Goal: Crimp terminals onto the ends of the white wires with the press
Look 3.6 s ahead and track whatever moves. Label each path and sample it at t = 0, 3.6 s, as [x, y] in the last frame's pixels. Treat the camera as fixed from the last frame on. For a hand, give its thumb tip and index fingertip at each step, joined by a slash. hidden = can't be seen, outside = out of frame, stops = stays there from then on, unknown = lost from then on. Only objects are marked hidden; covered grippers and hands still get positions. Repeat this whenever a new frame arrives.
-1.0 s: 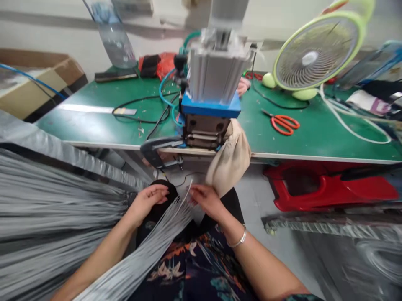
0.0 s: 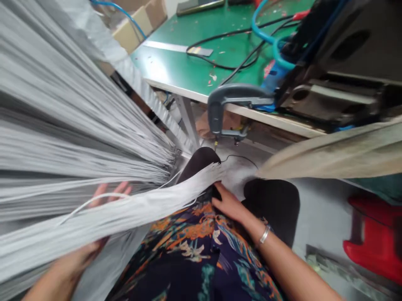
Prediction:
right hand: [214, 197]/[211, 178] outside

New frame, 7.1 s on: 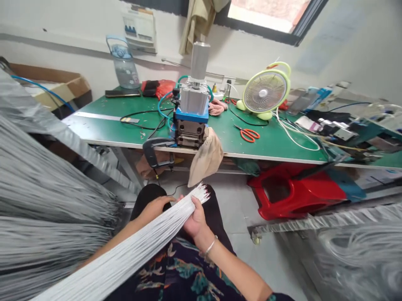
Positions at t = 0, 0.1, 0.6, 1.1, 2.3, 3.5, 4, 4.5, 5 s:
bundle of red-tipped white wires: [138, 247] [151, 243] [198, 209] [160, 195] [156, 176] [155, 170] [161, 179] [164, 182] [158, 169]
right hand: [192, 196]/[187, 196] [196, 196]/[191, 197] [218, 174]/[220, 167] [157, 175]/[155, 166] [189, 142]/[186, 147] [193, 137]/[190, 142] [192, 149]/[189, 155] [182, 146]/[181, 154] [191, 138]/[190, 139]

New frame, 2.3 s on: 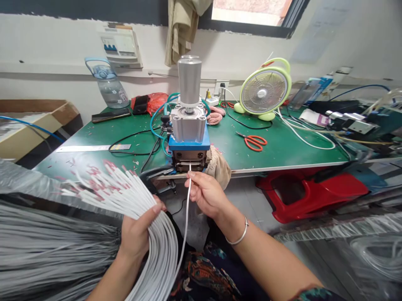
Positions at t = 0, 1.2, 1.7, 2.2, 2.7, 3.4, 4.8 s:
bundle of red-tipped white wires: [154, 224] [152, 218] [161, 226] [164, 230] [155, 217] [168, 233] [154, 229]
small bunch of white wires: [186, 226] [188, 227] [191, 229] [188, 233] [190, 216] [193, 234] [193, 227]
left hand: [159, 205]/[156, 200] [156, 193]/[149, 184] [174, 207]/[166, 201] [177, 210]/[172, 202] [158, 193]/[151, 185] [182, 215]/[174, 200] [157, 211]/[152, 203]
right hand: [189, 173]/[187, 178] [193, 165]/[191, 171] [194, 181]/[191, 188] [182, 180]/[182, 189] [192, 166]/[191, 167] [184, 186]/[182, 191] [192, 175]/[187, 179]

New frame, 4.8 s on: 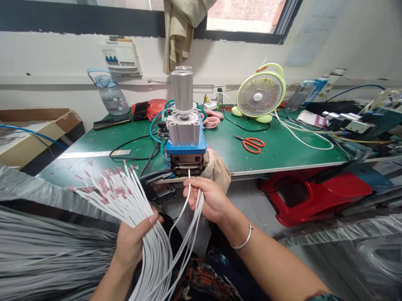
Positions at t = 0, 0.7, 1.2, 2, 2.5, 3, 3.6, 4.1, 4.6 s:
bundle of red-tipped white wires: [152, 232] [158, 236] [150, 227] [164, 236] [147, 226] [163, 234] [147, 230] [163, 240] [144, 229]
left hand: [155, 214]/[151, 207] [168, 221]/[160, 215] [158, 208]/[151, 200] [175, 220]/[168, 214] [153, 210]/[146, 201] [175, 221]/[169, 211] [152, 213]/[147, 202] [175, 226]/[171, 214] [146, 214]/[145, 204]
right hand: [189, 178]/[184, 182] [197, 183]/[191, 187] [191, 171]/[189, 178] [184, 185]/[182, 192] [193, 171]/[192, 180] [181, 190]/[179, 195] [192, 172]/[191, 181] [178, 191]/[175, 198] [190, 173]/[188, 178]

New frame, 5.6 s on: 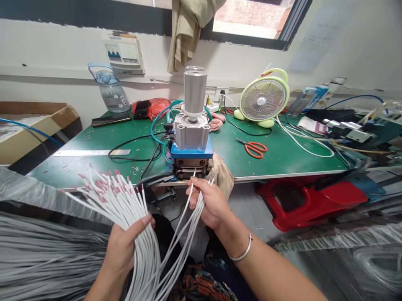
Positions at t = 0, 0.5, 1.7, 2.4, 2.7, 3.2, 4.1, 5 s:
bundle of red-tipped white wires: [143, 234] [147, 236] [147, 217] [158, 230] [148, 221] [159, 230] [145, 216] [156, 227]
small bunch of white wires: [187, 236] [191, 243] [188, 237] [193, 235] [191, 233] [194, 242] [191, 237] [196, 237]
left hand: [148, 216]/[146, 213] [154, 219]/[152, 212] [153, 194]/[145, 184] [168, 213]/[162, 203] [153, 203]/[148, 193] [173, 213]/[166, 209] [151, 197]/[146, 185] [163, 208]/[154, 199]
right hand: [193, 176]/[189, 184] [190, 192]/[188, 202] [193, 180]/[188, 189] [190, 181]/[187, 188] [194, 175]/[193, 186] [190, 194]/[189, 201] [196, 181]/[191, 193] [194, 182]/[191, 189]

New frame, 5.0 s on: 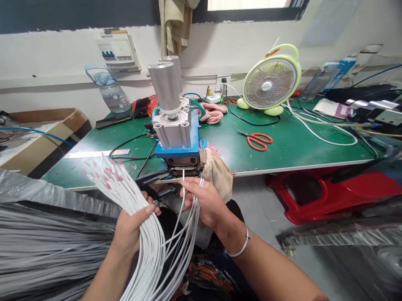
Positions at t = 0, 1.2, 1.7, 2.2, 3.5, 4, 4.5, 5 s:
bundle of red-tipped white wires: [148, 224] [158, 239] [136, 227] [147, 232] [153, 227] [138, 211] [148, 222] [159, 231]
small bunch of white wires: [187, 234] [162, 278] [162, 278] [162, 278] [162, 278] [162, 278] hidden hidden
few white wires: hidden hidden [175, 225] [181, 234] [182, 234] [178, 219] [179, 231] [181, 241]
left hand: [155, 206]/[148, 197] [171, 232]/[164, 221] [141, 209]/[136, 199] [155, 214]/[154, 208] [166, 212]/[160, 205] [147, 194]/[142, 186] [159, 207]/[154, 200] [174, 212]/[168, 194]
right hand: [184, 180]/[182, 187] [216, 191]/[214, 186] [185, 173]/[179, 176] [186, 188]/[184, 197] [184, 190]/[178, 194] [188, 171]/[186, 178] [182, 188]/[180, 199] [176, 197]/[177, 205]

